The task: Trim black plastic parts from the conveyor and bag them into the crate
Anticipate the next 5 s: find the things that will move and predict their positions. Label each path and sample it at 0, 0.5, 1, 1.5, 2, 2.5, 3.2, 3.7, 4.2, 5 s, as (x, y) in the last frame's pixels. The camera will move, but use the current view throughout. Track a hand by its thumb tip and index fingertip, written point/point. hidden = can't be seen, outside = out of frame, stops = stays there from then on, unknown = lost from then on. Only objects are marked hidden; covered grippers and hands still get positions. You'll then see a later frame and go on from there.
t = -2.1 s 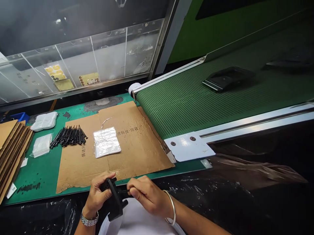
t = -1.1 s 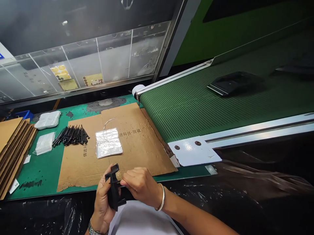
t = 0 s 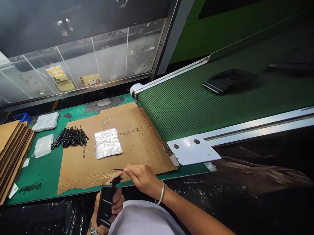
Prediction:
black plastic frame part: (106, 204) (104, 190) (106, 178) (112, 167) stops
thin black trimming stick: (123, 170) (141, 156) stops
clear plastic bag: hidden hidden hidden hidden (108, 145) (107, 141) (103, 167) (111, 167) (114, 171) (91, 172)
left hand: (112, 188)/(117, 183) (112, 186)/(110, 192) unknown
right hand: (125, 168)/(129, 175) (137, 162)/(135, 160) (109, 194)/(107, 182) (113, 153)/(111, 152) (104, 153)/(104, 153) (102, 136)/(103, 140) (103, 157)/(106, 163) (107, 167)/(113, 171) (119, 162)/(125, 168) (114, 170)/(121, 169)

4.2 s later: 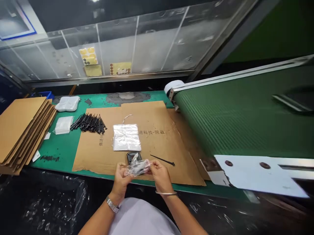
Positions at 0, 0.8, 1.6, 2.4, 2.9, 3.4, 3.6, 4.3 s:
black plastic frame part: (134, 160) (131, 163) (128, 169) (150, 181) (206, 223) (147, 216) (135, 219) (83, 234)
clear plastic bag: (137, 168) (108, 161) (125, 167) (146, 175) (195, 215) (142, 213) (133, 217) (88, 231)
left hand: (132, 170)/(126, 168) (102, 163)/(105, 158) (118, 169)/(120, 164) (149, 197)/(152, 194) outside/(203, 232) (134, 201)/(134, 198) (126, 206)/(121, 200) (84, 230)/(86, 219)
right hand: (145, 161)/(150, 168) (131, 166)/(137, 166) (133, 170)/(131, 172) (148, 188)/(151, 177) (193, 213)/(188, 211) (164, 224)/(159, 232) (158, 219)/(150, 202) (87, 230)/(94, 229)

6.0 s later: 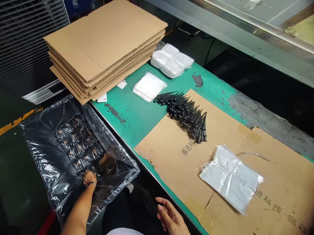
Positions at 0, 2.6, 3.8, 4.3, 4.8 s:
black plastic frame part: hidden hidden outside outside (193, 234)
right hand: (157, 202)/(155, 200) outside unknown

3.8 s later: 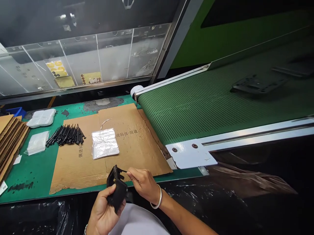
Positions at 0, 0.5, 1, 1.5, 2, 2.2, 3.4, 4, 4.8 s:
thin black trimming stick: (126, 172) (124, 194) (124, 199) (124, 205) (124, 211) (128, 223) hidden (117, 209) (118, 176)
black plastic frame part: (117, 188) (115, 198) (112, 195) (116, 217) (113, 224) (110, 219) (112, 184) (109, 194) (99, 213)
left hand: (113, 185)/(113, 182) (119, 190)/(118, 177) (113, 186)/(112, 174) (112, 200)/(114, 187) (107, 206)/(108, 194) (105, 203)/(108, 191) (107, 173)/(112, 175) (106, 182)/(106, 171) (105, 191)/(116, 182)
right hand: (129, 174)/(132, 184) (125, 196)/(130, 201) (125, 205)/(130, 213) (126, 186)/(133, 198) (127, 212)/(137, 223) (132, 221)/(141, 232) (120, 209)/(121, 203) (120, 212)/(128, 214) (121, 173)/(124, 182)

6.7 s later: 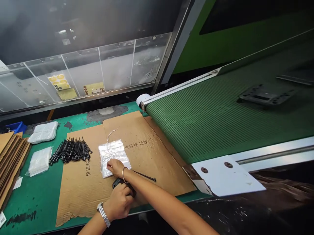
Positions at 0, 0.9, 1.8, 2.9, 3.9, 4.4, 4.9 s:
clear plastic bag: (114, 157) (112, 155) (110, 156) (119, 205) (128, 216) (140, 211) (127, 211)
right hand: (108, 169)/(108, 168) (109, 160)/(107, 162) (106, 146)/(109, 148) (127, 193)/(130, 199) (138, 203)/(142, 204) (134, 215)/(139, 211) (129, 200)/(142, 202)

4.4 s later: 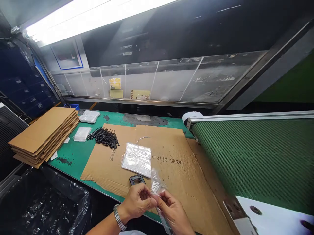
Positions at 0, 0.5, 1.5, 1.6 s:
black plastic frame part: (137, 182) (137, 182) (140, 190) (143, 192)
clear plastic bag: (159, 196) (144, 193) (126, 180) (125, 179)
left hand: (156, 200)/(150, 197) (136, 184)/(131, 189) (119, 178)/(118, 174) (119, 178)/(119, 175)
right hand: (153, 195)/(156, 201) (149, 189)/(160, 201) (144, 195)/(147, 197) (146, 196)/(148, 200)

